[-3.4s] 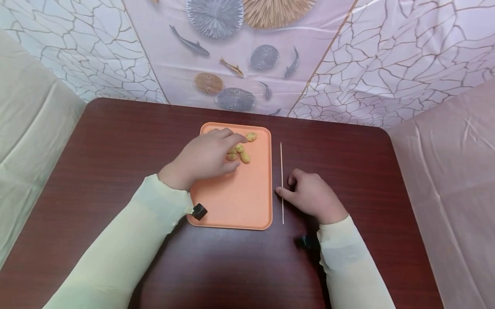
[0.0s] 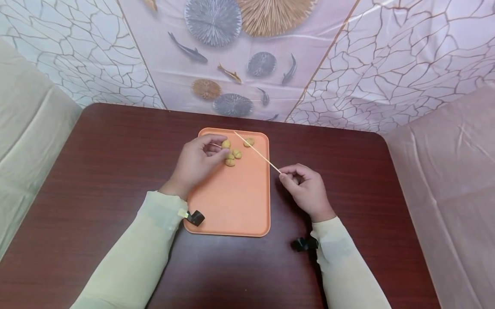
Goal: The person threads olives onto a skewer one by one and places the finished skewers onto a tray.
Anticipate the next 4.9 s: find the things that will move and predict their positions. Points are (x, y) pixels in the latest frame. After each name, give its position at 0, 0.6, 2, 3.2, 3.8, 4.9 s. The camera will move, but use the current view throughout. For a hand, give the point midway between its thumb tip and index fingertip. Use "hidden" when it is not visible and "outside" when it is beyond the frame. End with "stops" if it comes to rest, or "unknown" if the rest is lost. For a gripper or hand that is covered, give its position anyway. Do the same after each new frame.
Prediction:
thin wooden skewer: (268, 162) (261, 166) (260, 169) (255, 164) stops
left hand: (234, 146) (228, 141) (230, 143) (225, 141) (227, 144) (234, 145)
right hand: (285, 173) (281, 178) (278, 179) (275, 176) stops

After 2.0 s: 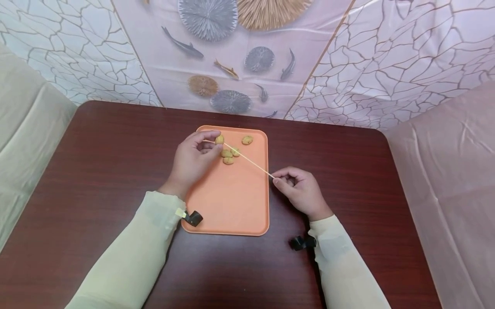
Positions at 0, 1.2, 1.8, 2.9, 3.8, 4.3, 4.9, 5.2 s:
green olive: (220, 139) (215, 138) (218, 140) (224, 142) (230, 146) (233, 147) (237, 151) (239, 153)
left hand: (227, 141) (222, 139) (225, 142) (232, 144) (237, 147) (241, 149) (245, 153) (247, 155)
right hand: (277, 178) (274, 174) (272, 175) stops

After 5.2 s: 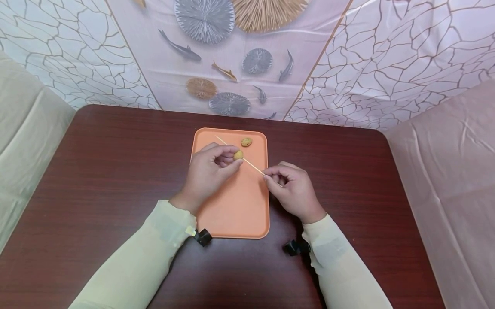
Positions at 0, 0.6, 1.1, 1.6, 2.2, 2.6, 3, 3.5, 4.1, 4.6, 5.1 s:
thin wooden skewer: (251, 164) (250, 165) (250, 165) (250, 165) (249, 165) (249, 166) (249, 165) (249, 166) (251, 159) (264, 151) (264, 152)
green olive: (238, 155) (243, 159) (247, 162) (251, 166) (253, 168) (255, 170) (256, 171) (257, 172) (263, 169) (274, 162) (273, 162)
left hand: (246, 157) (250, 161) (254, 165) (258, 168) (261, 170) (263, 172) (264, 173) (264, 174) (260, 169) (236, 161) (234, 167)
right hand: (268, 175) (267, 175) (267, 176) (267, 176) (266, 176) (266, 176) (266, 176) (267, 176) (272, 173) (283, 168) (282, 168)

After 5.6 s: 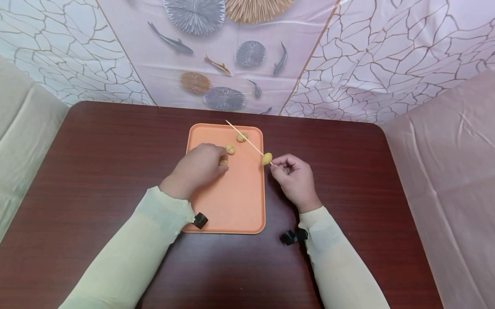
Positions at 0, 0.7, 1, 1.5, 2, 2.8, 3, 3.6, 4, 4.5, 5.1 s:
thin wooden skewer: (257, 149) (252, 152) (249, 156) (246, 157) stops
green olive: (267, 160) (263, 162) (261, 165) (260, 166) (259, 167) stops
green olive: (223, 160) (216, 140) (207, 134) (207, 132) (208, 132) (208, 135) (208, 135) (211, 139) (214, 141) (218, 145) (222, 146)
left hand: (230, 166) (223, 140) (212, 131) (214, 131) (213, 131) (215, 136) (216, 137) (218, 140) (222, 142) (227, 145) (230, 147)
right hand: (276, 165) (273, 168) (271, 170) (271, 171) (270, 172) stops

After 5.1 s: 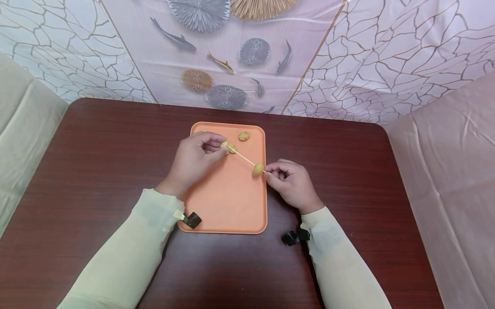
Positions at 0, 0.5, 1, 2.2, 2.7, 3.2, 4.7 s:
thin wooden skewer: (246, 160) (246, 160) (246, 160) (246, 160) (246, 161) (246, 162) (253, 152)
green olive: (224, 145) (229, 147) (232, 150) (243, 159) (247, 163) (250, 166) (256, 157)
left hand: (232, 146) (236, 148) (240, 152) (251, 161) (255, 165) (256, 167) (230, 146)

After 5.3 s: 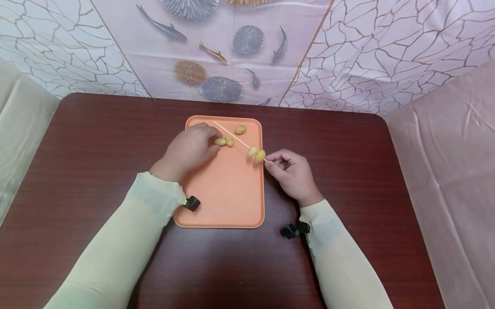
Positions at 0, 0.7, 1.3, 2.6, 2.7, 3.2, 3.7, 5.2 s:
thin wooden skewer: (248, 147) (248, 147) (246, 150) (241, 152) stops
green olive: (252, 152) (252, 152) (251, 155) (248, 159) stops
green olive: (220, 142) (217, 137) (205, 130) (202, 128) (202, 128) (203, 129) (205, 132) (213, 137)
left hand: (225, 144) (222, 139) (210, 131) (209, 130) (209, 130) (210, 131) (213, 135) (219, 139)

